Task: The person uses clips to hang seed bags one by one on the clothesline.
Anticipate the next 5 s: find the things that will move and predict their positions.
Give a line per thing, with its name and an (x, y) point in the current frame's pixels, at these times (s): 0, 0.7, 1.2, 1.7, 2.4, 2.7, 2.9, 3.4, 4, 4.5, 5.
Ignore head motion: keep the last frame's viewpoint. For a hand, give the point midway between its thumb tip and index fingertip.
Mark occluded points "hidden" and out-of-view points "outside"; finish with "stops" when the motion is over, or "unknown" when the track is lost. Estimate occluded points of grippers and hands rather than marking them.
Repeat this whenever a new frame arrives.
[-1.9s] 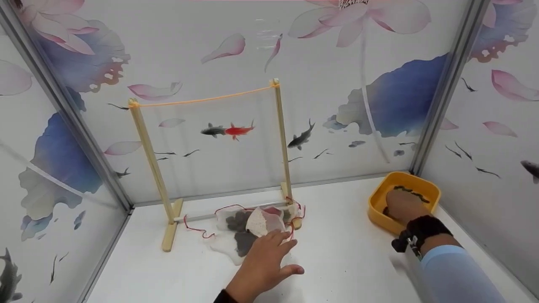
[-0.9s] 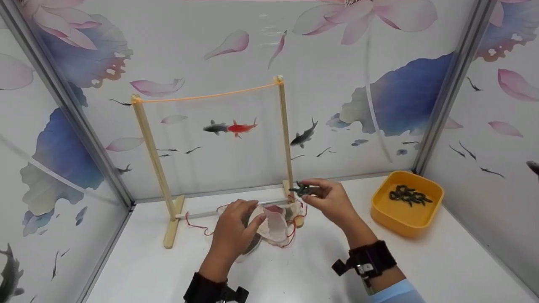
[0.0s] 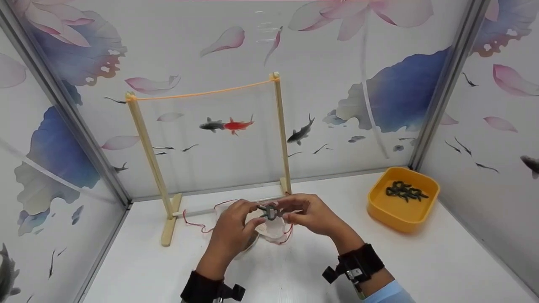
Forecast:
dark green clip: (269, 212) (249, 208) (248, 207) (243, 204) (242, 183) (239, 142) (238, 113) (241, 85) (254, 93) (258, 94) (258, 103)
mesh bag of beige seeds: (271, 229) (271, 229) (262, 222) (258, 214) (274, 166) (271, 152) (271, 136) (270, 116) (270, 117) (271, 120) (272, 129)
left hand: (268, 212) (247, 212) (246, 212) (242, 209) (238, 186) (236, 144) (235, 116) (239, 86) (251, 92) (255, 94) (251, 109)
right hand: (283, 211) (287, 231) (286, 228) (274, 199) (283, 154) (280, 136) (280, 119) (280, 98) (277, 97) (278, 100) (279, 110)

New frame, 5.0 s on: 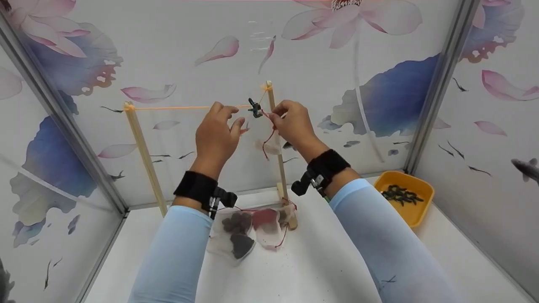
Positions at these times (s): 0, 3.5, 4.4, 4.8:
dark green clip: hidden (376, 183) (292, 198) (273, 212)
mesh bag of beige seeds: (267, 136) (250, 148) stops
left hand: (246, 117) (179, 249) (188, 228) (248, 217)
right hand: (274, 117) (373, 181) (301, 203) (283, 216)

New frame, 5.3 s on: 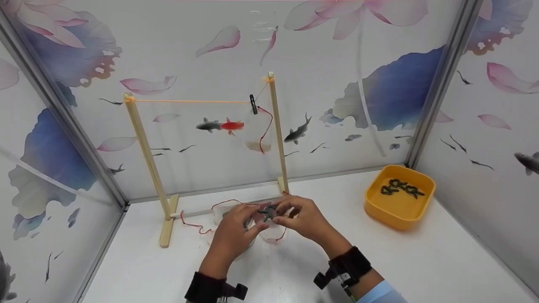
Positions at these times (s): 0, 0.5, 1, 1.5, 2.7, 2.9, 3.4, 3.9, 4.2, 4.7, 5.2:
dark green clip: (268, 212) (257, 212) (245, 211) (240, 208) (219, 108) (218, 100) (228, 106) (230, 107) (229, 114) stops
mesh bag of red seeds: (271, 231) (271, 231) (267, 220) (263, 215) (234, 136) (236, 132) (234, 130) (238, 131) (240, 140) stops
left hand: (270, 215) (258, 215) (245, 215) (237, 214) (215, 113) (214, 100) (225, 103) (228, 110) (228, 114) (217, 145) (201, 209)
right hand: (277, 217) (285, 221) (284, 234) (274, 221) (251, 122) (251, 119) (249, 115) (249, 117) (252, 121) (268, 134) (313, 147)

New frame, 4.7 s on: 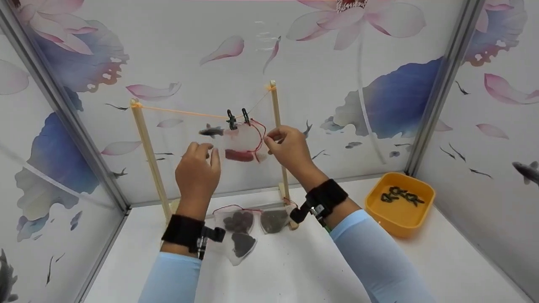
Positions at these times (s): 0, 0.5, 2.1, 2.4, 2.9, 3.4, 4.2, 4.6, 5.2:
dark green clip: hidden hidden hidden hidden (380, 192) (339, 178) (290, 197) (277, 205) (269, 211)
left hand: (219, 151) (202, 214) (187, 248) (187, 248) (187, 248) (187, 248) (212, 215) (267, 209) (269, 215)
right hand: (269, 140) (313, 153) (390, 213) (390, 213) (379, 193) (345, 172) (297, 191) (284, 199) (279, 206)

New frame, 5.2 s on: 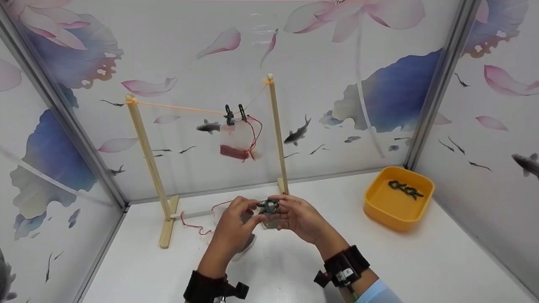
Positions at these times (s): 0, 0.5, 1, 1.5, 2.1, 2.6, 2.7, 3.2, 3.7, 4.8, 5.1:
dark green clip: (268, 206) (256, 205) (251, 207) (250, 205) (236, 181) (236, 106) (233, 100) (243, 97) (254, 105) (245, 115) (245, 115)
mesh bag of green seeds: (272, 220) (272, 220) (274, 216) (277, 213) (281, 178) (278, 138) (278, 134) (268, 124) (268, 124) (254, 143) (254, 143)
left hand: (268, 210) (254, 208) (250, 210) (248, 209) (232, 185) (230, 112) (229, 105) (236, 96) (247, 102) (220, 169) (195, 205)
right hand: (278, 201) (298, 209) (297, 211) (296, 203) (290, 165) (284, 123) (283, 117) (273, 108) (273, 107) (281, 133) (308, 145)

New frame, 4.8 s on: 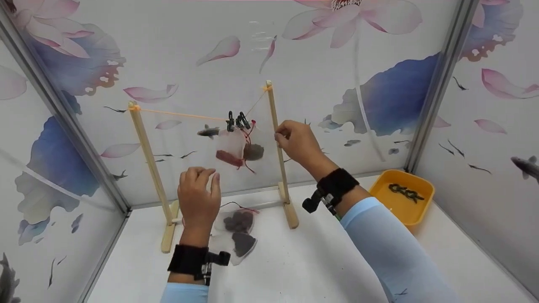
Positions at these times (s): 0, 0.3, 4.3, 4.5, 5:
dark green clip: hidden hidden (379, 184) (352, 181) (279, 199)
left hand: (220, 173) (196, 210) (186, 245) (190, 230) (242, 212)
right hand: (280, 138) (307, 149) (375, 183) (355, 175) (289, 195)

